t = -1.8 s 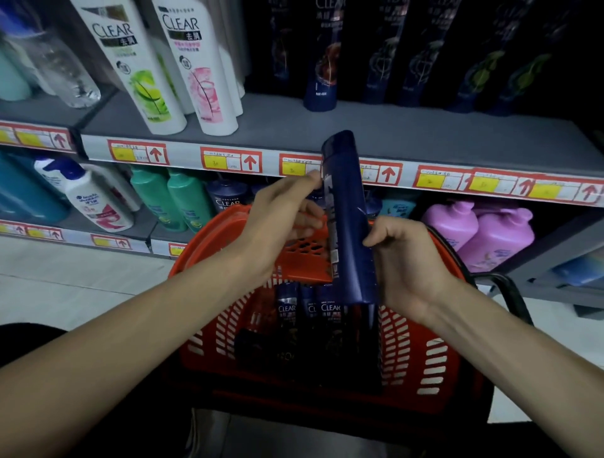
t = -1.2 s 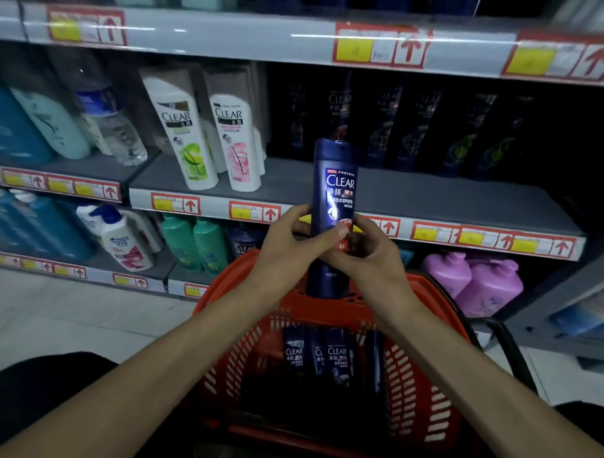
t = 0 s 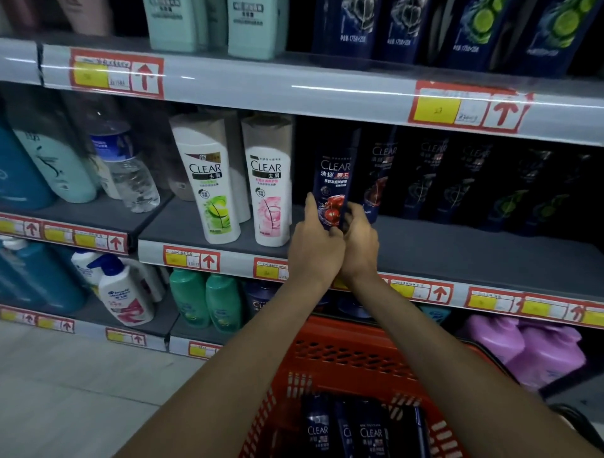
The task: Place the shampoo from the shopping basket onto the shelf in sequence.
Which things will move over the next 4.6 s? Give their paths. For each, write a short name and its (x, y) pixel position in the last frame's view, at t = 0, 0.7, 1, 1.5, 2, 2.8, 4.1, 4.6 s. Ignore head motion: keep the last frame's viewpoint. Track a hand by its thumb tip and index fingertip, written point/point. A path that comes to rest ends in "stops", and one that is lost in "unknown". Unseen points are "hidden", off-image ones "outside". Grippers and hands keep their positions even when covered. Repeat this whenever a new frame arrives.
dark blue CLEAR shampoo bottle with red fruit picture: hidden hidden hidden hidden hidden hidden (368, 453) (392, 385)
left hand: (333, 231)/(316, 189) (332, 238)/(334, 218) (325, 240)/(331, 213) (325, 243)/(321, 206) (346, 268)/(333, 226) outside/(325, 429) outside/(352, 423) (386, 360)/(374, 339)
right hand: (324, 220)/(337, 209) (337, 242)/(334, 214) (343, 240)/(343, 209) (336, 235)/(333, 210) (371, 267)/(386, 221) outside outside (401, 446)/(390, 372)

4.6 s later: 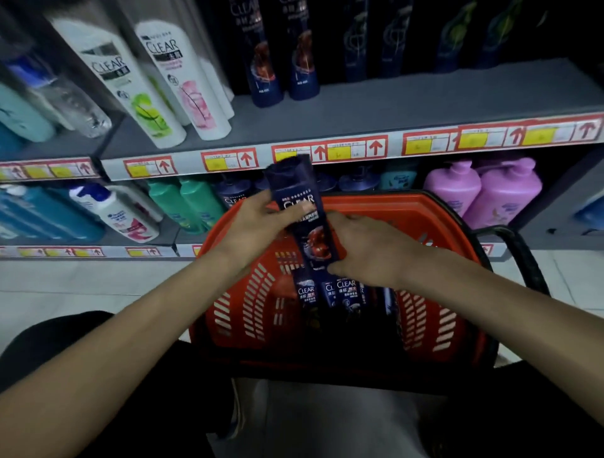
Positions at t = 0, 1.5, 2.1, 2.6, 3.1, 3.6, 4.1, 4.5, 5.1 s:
dark blue CLEAR shampoo bottle with red fruit picture: (308, 222) (363, 150) (331, 105) (310, 76) (317, 42) (314, 47) (307, 55) stops
left hand: (309, 208)/(304, 196) (304, 153)/(316, 155) (324, 106)/(336, 109) (288, 78)/(310, 88) (297, 104)/(292, 75) (294, 128)/(294, 77) (302, 135)/(291, 78) (325, 170)/(306, 114) (332, 289)/(332, 250)
right hand: (327, 268)/(323, 220) (365, 164)/(346, 156) (345, 120)/(349, 70) (299, 128)/(306, 116) (302, 80)/(324, 48) (304, 89)/(323, 59) (320, 114)/(343, 64) (354, 204)/(358, 128) (408, 328)/(390, 291)

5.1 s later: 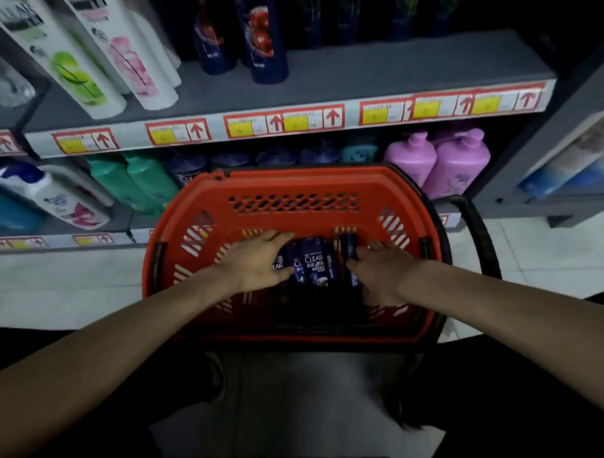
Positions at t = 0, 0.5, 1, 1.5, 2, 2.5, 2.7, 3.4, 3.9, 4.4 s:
dark blue CLEAR shampoo bottle with silver charcoal picture: (350, 264) (350, 264) (354, 279) (336, 273) (326, 213) (326, 200) (326, 200) (361, 171) (351, 111) (318, 96)
left hand: (295, 267)/(294, 228) (358, 252)/(344, 234) (364, 254)/(344, 238) (338, 272)/(323, 245) (317, 188)/(310, 164) (317, 145)/(296, 151) (320, 143)/(293, 153) (336, 157)/(340, 154) (361, 174)/(349, 127) (325, 146)/(327, 112)
right hand: (368, 299)/(352, 266) (380, 309)/(378, 304) (396, 276)/(387, 286) (384, 267)/(370, 268) (327, 264)/(333, 222) (312, 232)/(328, 198) (322, 230)/(333, 186) (365, 169)/(349, 158) (317, 100)/(363, 100) (327, 143)/(335, 110)

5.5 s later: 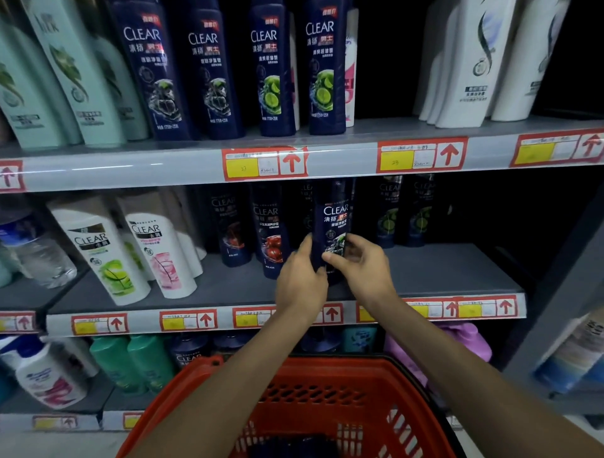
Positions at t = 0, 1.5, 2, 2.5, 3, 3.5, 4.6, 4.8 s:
dark blue CLEAR shampoo bottle with silver charcoal picture: (330, 231) (317, 226) stops
dark blue CLEAR shampoo bottle with silver charcoal picture: outside outside outside outside outside (327, 420) (292, 415) (280, 413)
left hand: (321, 264)/(310, 227) (311, 368)/(295, 302) outside/(277, 431) outside outside/(248, 442) (272, 425)/(276, 409) unknown
right hand: (319, 252)/(335, 236) (331, 393)/(348, 303) outside outside outside (300, 440)/(334, 389) (297, 440)/(310, 405) (314, 430)/(312, 402)

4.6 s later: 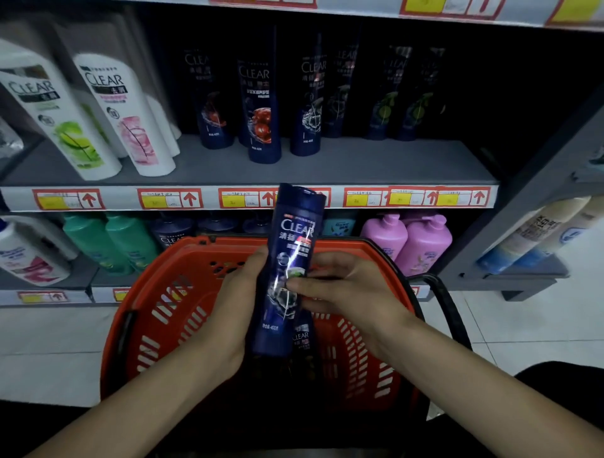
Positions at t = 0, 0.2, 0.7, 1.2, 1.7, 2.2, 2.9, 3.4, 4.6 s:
dark blue CLEAR shampoo bottle with silver charcoal picture: (287, 270) (273, 273) (265, 262) (294, 228) (340, 192) (375, 114) (348, 100) (348, 107) (348, 107)
right hand: (292, 289)/(301, 267) (306, 282)/(304, 263) (312, 264)/(305, 258) (299, 265)/(306, 238) (320, 240)/(338, 205) (350, 156)/(370, 125) (333, 127)/(360, 120) (347, 176)/(372, 129) (295, 369)/(296, 339)

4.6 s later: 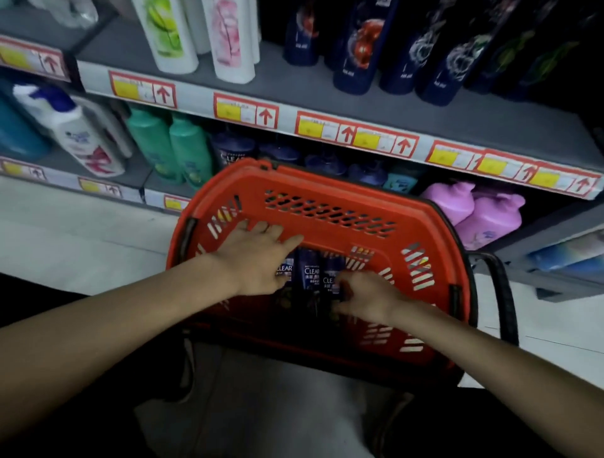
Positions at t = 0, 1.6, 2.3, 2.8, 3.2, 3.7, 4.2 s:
dark blue CLEAR shampoo bottle with silver charcoal picture: (311, 283) (327, 247) (391, 211) (376, 201) (362, 175) (380, 137) (465, 50)
left hand: (287, 277)/(302, 228) (306, 245)/(311, 219) (394, 229)/(381, 199) (384, 184)/(393, 197) (359, 151)/(383, 185) (385, 113)/(395, 134) (470, 57)/(448, 52)
right hand: (332, 309)/(335, 283) (322, 239)/(343, 198) (401, 162)/(446, 123) (424, 163)/(428, 152) (418, 187)/(410, 181) (398, 189)/(403, 177) (406, 127)/(449, 107)

